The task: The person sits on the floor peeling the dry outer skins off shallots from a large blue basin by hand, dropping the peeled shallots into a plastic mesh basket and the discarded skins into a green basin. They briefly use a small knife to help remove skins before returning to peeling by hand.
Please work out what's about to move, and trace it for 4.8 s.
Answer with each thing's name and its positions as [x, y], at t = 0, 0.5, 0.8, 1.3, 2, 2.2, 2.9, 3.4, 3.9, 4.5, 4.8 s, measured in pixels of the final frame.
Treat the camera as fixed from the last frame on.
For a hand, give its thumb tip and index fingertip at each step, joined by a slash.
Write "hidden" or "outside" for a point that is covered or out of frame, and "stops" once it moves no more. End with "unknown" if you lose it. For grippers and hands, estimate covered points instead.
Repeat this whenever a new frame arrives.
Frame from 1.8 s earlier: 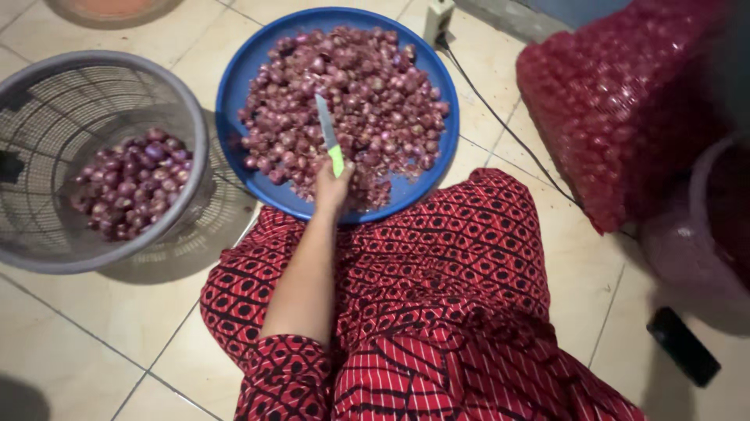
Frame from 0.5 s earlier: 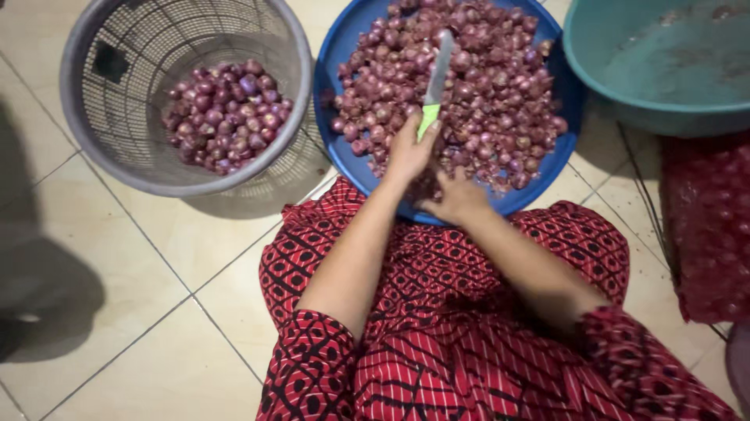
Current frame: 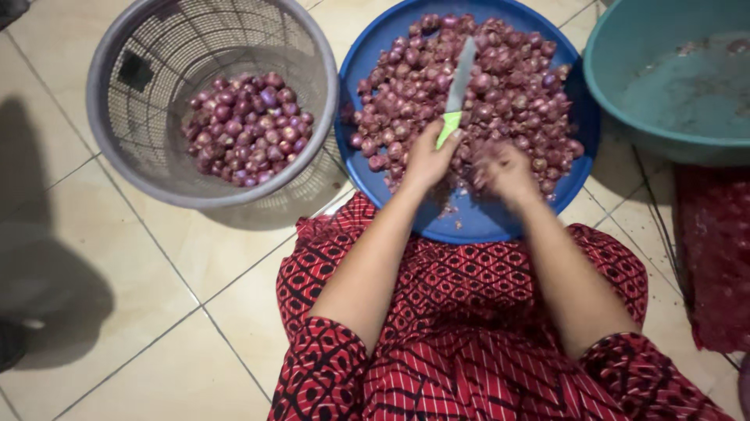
small knife with green handle: [457, 94] [443, 94] [495, 129] [460, 168] [467, 156] [474, 148] [459, 161] [477, 167] [470, 168] [476, 114] [479, 160]
handful of dry shallot skins: [486, 171] [659, 86] [634, 93] stops
small purple shallot: hidden hidden hidden hidden [440, 179] [446, 174] [445, 161] [457, 153] [455, 158] [430, 165] [458, 160]
left hand: [458, 131]/[450, 122] [446, 138]/[441, 128] [456, 167]/[452, 155] [411, 183]/[411, 183] [439, 165]/[446, 162] [442, 165]/[444, 158] [445, 160]/[446, 154] [453, 162]/[454, 148] [451, 166]/[450, 147] [437, 160]/[438, 158] [454, 156]/[457, 147]
right hand: [485, 161]/[479, 149] [635, 25]/[649, 13] [473, 129]/[462, 124] [446, 176]/[442, 169] [449, 167]/[451, 163] [456, 159]/[460, 153] [464, 169]/[464, 153] [482, 169]/[477, 154] [477, 174]/[468, 155] [472, 125]/[482, 112] [463, 164]/[472, 147]

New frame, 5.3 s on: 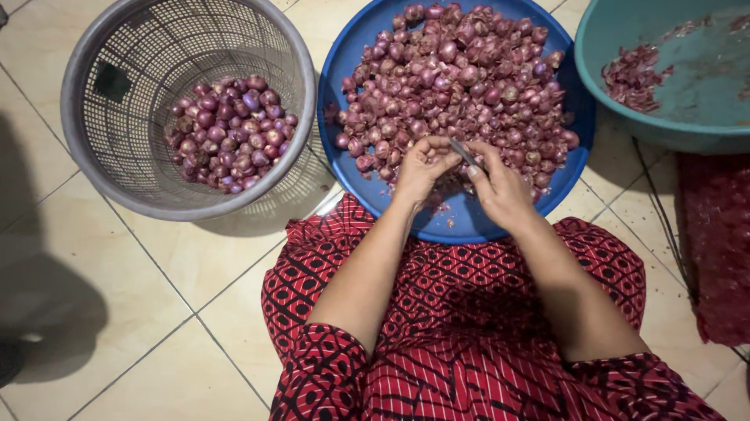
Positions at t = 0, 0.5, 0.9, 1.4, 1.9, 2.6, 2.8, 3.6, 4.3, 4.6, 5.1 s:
small knife with green handle: [468, 157] [463, 156] [493, 152] [468, 173] [481, 165] [465, 159] [457, 156] [461, 157] [452, 154] [451, 154] [468, 151]
small purple shallot: [451, 156] [451, 158] [469, 176] hidden hidden hidden hidden hidden hidden hidden hidden
left hand: [454, 156]/[449, 142] [457, 162]/[450, 153] [470, 174]/[470, 164] [383, 132]/[359, 111] [445, 167]/[448, 152] [436, 159]/[439, 140] [439, 159]/[437, 143] [437, 156]/[434, 140] [438, 157]/[436, 143] [441, 161]/[439, 148] [441, 159]/[442, 141]
right hand: [473, 170]/[474, 145] [471, 169]/[473, 156] [477, 159]/[479, 158] [459, 179]/[468, 160] [459, 165]/[462, 158] [464, 160]/[455, 144] [460, 166]/[454, 149] [470, 163]/[459, 144] [457, 167]/[454, 146] [459, 166]/[458, 155] [476, 157]/[468, 145]

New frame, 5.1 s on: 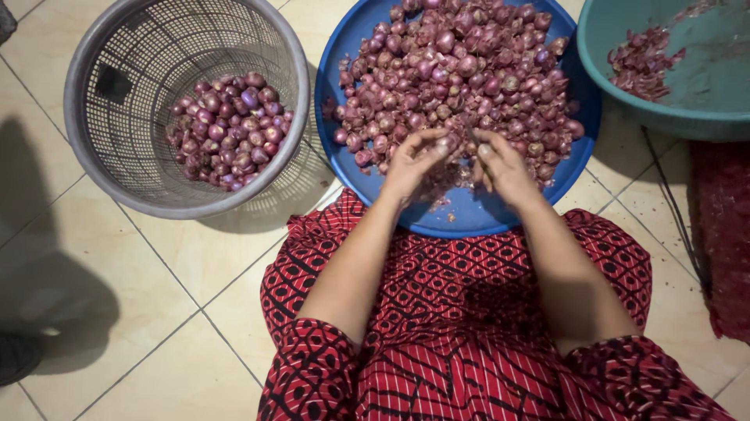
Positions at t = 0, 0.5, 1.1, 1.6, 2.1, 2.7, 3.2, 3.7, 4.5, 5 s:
small knife with green handle: [472, 143] [467, 148] [472, 148] [471, 146] [465, 146] [466, 152] [460, 149] [480, 143] [479, 154] [468, 160]
large purple shallot: [449, 141] [445, 144] [450, 146] [448, 143] [446, 141] [448, 148] [448, 145] [455, 148] [280, 86] hidden
left hand: [444, 152]/[445, 133] [446, 156]/[442, 131] [439, 154]/[443, 133] [447, 155]/[442, 127] [445, 157]/[440, 128] [451, 156]/[445, 134] [450, 154]/[442, 134] [451, 159]/[449, 137] [319, 97]/[291, 71] [341, 136]/[345, 123]
right hand: [480, 149]/[472, 137] [475, 157]/[464, 139] [475, 150]/[467, 132] [474, 150]/[468, 131] [471, 155]/[463, 138] [468, 157]/[461, 137] [474, 164]/[463, 140] [473, 151]/[472, 142] [471, 156]/[482, 151] [462, 170]/[469, 154]

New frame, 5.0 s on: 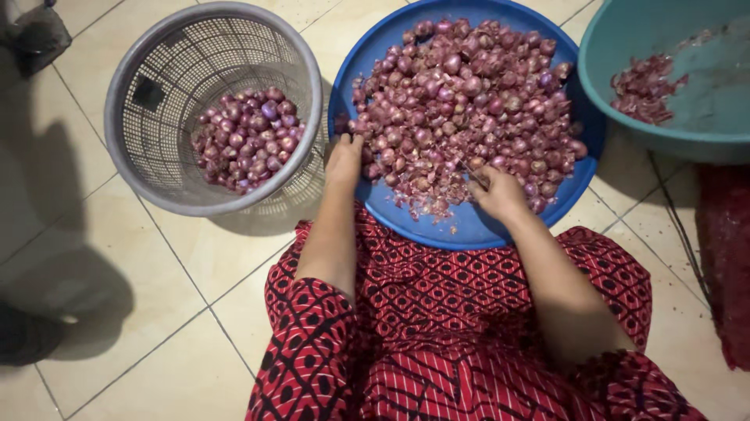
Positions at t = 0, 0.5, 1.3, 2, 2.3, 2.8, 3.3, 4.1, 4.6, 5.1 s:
small knife with green handle: [477, 179] [459, 178] [438, 170] [489, 166] [489, 157] [471, 170] [471, 155] [465, 173] [455, 174] [454, 169]
small purple shallot: hidden [433, 168] [422, 168] [332, 128] hidden hidden hidden hidden hidden hidden
reddish purple shallot: hidden hidden hidden hidden hidden [400, 160] [438, 169] [429, 171] stops
left hand: [354, 151]/[359, 139] [424, 164]/[425, 158] [426, 168]/[422, 161] [358, 120]/[339, 117] [377, 133]/[373, 125] [404, 159]/[400, 145] [443, 175]/[439, 159] [431, 173]/[431, 162] [425, 166]/[424, 155] [427, 166]/[423, 157]
right hand: [471, 188]/[478, 172] [439, 181]/[446, 159] [445, 181]/[444, 161] [483, 161]/[478, 152] [483, 157]/[482, 146] [458, 172]/[463, 158] [453, 171]/[455, 162] [456, 176]/[459, 175] [452, 178]/[445, 163] [452, 178]/[445, 160]

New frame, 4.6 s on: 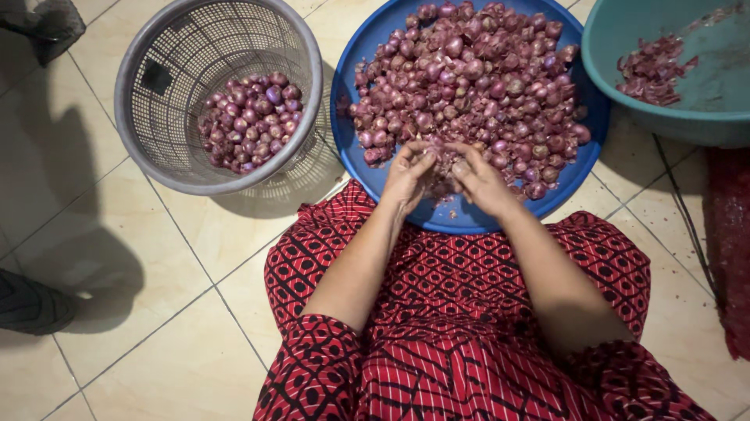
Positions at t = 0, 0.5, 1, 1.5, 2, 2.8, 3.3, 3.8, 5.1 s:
left hand: [430, 154]/[428, 143] [431, 154]/[427, 145] [432, 155]/[431, 144] [428, 151]/[432, 144] [427, 152]/[429, 149] [434, 157]/[436, 151] [428, 146]/[424, 139] [389, 145]/[386, 141] [436, 160]/[435, 158]
right hand: [456, 165]/[450, 151] [456, 165]/[449, 148] [462, 162]/[452, 147] [454, 167]/[448, 144] [451, 171]/[446, 148] [461, 161]/[453, 147] [471, 156]/[464, 139] [482, 151]/[477, 143] [444, 179]/[452, 162]

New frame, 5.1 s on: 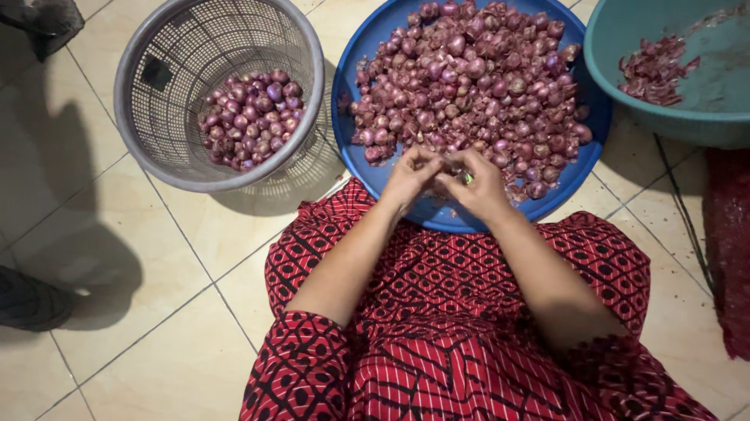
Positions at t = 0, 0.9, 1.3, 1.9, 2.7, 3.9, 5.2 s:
small knife with green handle: [462, 174] [442, 153] [461, 164] [459, 157] hidden [488, 166] [477, 174]
left hand: [437, 159]/[435, 156] [437, 160]/[430, 150] [451, 173]/[447, 160] [437, 160]/[432, 142] [373, 131]/[370, 121] [454, 164]/[458, 153] [464, 176]/[460, 165]
right hand: [444, 178]/[452, 161] [454, 167]/[452, 149] [462, 161]/[458, 152] [462, 163]/[452, 148] [479, 155]/[472, 146] [469, 166]/[472, 156] [475, 173]/[472, 168]

